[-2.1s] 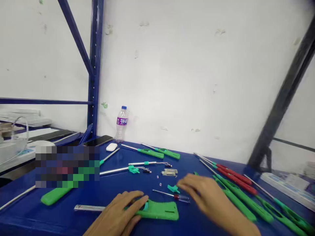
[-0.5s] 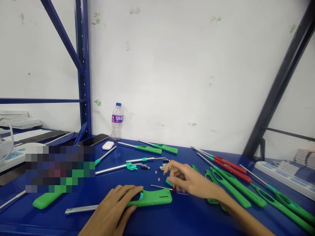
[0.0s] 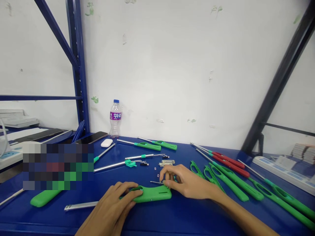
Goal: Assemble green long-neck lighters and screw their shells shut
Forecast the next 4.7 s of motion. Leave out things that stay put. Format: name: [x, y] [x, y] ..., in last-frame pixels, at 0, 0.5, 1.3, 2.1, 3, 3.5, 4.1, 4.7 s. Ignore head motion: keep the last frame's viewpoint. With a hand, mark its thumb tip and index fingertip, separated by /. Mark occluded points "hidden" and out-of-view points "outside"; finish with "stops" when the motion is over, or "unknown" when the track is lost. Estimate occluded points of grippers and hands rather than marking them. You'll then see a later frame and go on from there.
small screwdriver with purple handle: [165, 184] [165, 184] [174, 182] [187, 161] [183, 169] [185, 170] [177, 170] [171, 171]
left hand: [130, 202]/[143, 193] [131, 201]/[144, 190] [132, 202]/[144, 190] [129, 201]/[143, 188] [135, 200]/[143, 187] [134, 200]/[144, 185] [131, 200]/[144, 186] [131, 202]/[144, 188]
right hand: [163, 182]/[160, 183] [163, 185]/[160, 186] [173, 185]/[182, 185] [184, 145]/[179, 149] [177, 154]/[173, 157] [172, 163]/[165, 159] [176, 157]/[166, 156] [174, 162]/[166, 156]

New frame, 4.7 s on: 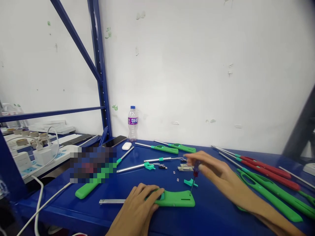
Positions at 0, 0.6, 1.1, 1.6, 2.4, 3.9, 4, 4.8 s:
green long-neck lighter: [159, 198] [163, 196] [164, 196] [167, 197] [172, 197] [169, 197] [171, 197] [146, 168]
small screwdriver with purple handle: [195, 175] [197, 174] [197, 175] [199, 176] [199, 178] [195, 175] [195, 176] [206, 175]
left hand: [153, 203]/[164, 191] [152, 202]/[164, 190] [153, 201]/[163, 189] [156, 201]/[164, 190] [157, 201]/[164, 187] [156, 200]/[164, 190] [156, 200]/[164, 189] [127, 170]/[133, 158]
right hand: [195, 166]/[185, 159] [194, 162]/[190, 160] [198, 166]/[187, 162] [195, 167]/[185, 152] [194, 167]/[187, 164] [191, 169]/[184, 165] [193, 167]/[183, 165] [202, 166]/[204, 165]

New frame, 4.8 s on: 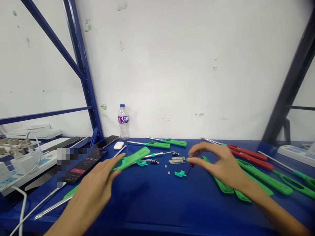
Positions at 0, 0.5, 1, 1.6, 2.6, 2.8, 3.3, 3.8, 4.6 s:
green long-neck lighter: [120, 166] [108, 169] [112, 166] stops
small screwdriver with purple handle: [191, 166] [178, 182] [175, 188] stops
green lighter shell half: [221, 182] [221, 182] [221, 182] [219, 175] [211, 164] [201, 193] [182, 200] [180, 207] [183, 211]
metal lighter neck with wires and teal collar: [153, 155] [153, 155] [153, 155] [157, 153] [156, 140] [153, 136] [148, 160] [141, 206] [144, 205]
left hand: [118, 170]/[124, 157] [110, 165]/[113, 163] [141, 154]/[140, 149] [157, 156]/[156, 151] [160, 143]/[157, 138] [154, 137]/[154, 134] unknown
right hand: [187, 159]/[190, 157] [178, 191]/[182, 181] [180, 148]/[182, 147] [207, 162]/[207, 160] [188, 157]/[191, 158] [175, 188]/[171, 178] [172, 190]/[174, 184] [190, 214]/[180, 209] [193, 212]/[187, 215]

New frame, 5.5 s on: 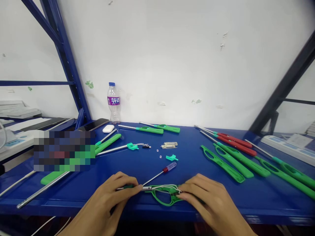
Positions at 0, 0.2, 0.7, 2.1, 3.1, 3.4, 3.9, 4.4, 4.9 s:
metal lighter neck with wires and teal collar: [130, 188] [131, 188] [133, 189] [134, 179] stops
left hand: [129, 191]/[148, 188] [129, 193]/[148, 189] [158, 187]/[167, 194] [149, 180]/[167, 176] [140, 178]/[148, 185] [139, 178]/[144, 189] [141, 153]/[144, 155] [146, 148]/[150, 148] [167, 149]/[166, 143]

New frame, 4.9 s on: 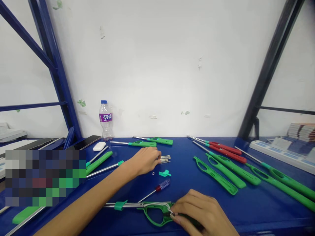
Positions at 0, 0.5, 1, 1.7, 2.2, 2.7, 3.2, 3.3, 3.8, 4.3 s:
teal plastic trigger: [165, 174] [165, 174] [169, 165] [156, 216] [158, 221] [163, 211] [164, 209] stops
left hand: [161, 165]/[160, 157] [158, 163]/[157, 156] [169, 167]/[165, 166] [139, 207]/[156, 206] [134, 227]/[158, 211] [146, 206]/[158, 211] [143, 202]/[161, 202] [145, 200]/[160, 203] stops

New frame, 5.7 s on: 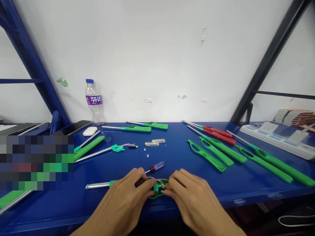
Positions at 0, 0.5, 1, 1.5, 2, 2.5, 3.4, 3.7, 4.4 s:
small clear gas tank: [152, 144] [152, 144] [152, 144] [152, 144] [152, 144] [152, 144] [150, 145] [151, 144] [156, 135]
left hand: [146, 186]/[154, 189] [143, 188]/[153, 188] [149, 190]/[155, 183] [148, 191]/[155, 183] [128, 180]/[138, 184] [130, 180]/[137, 190] [123, 154]/[128, 157] [129, 156]/[134, 158] [149, 156]/[147, 151]
right hand: [167, 186]/[170, 199] [168, 192]/[164, 197] [166, 185]/[165, 196] [166, 188]/[162, 199] [163, 193]/[164, 196] [164, 191]/[164, 193] [153, 147]/[150, 147] [151, 146]/[148, 143] [159, 135]/[156, 132]

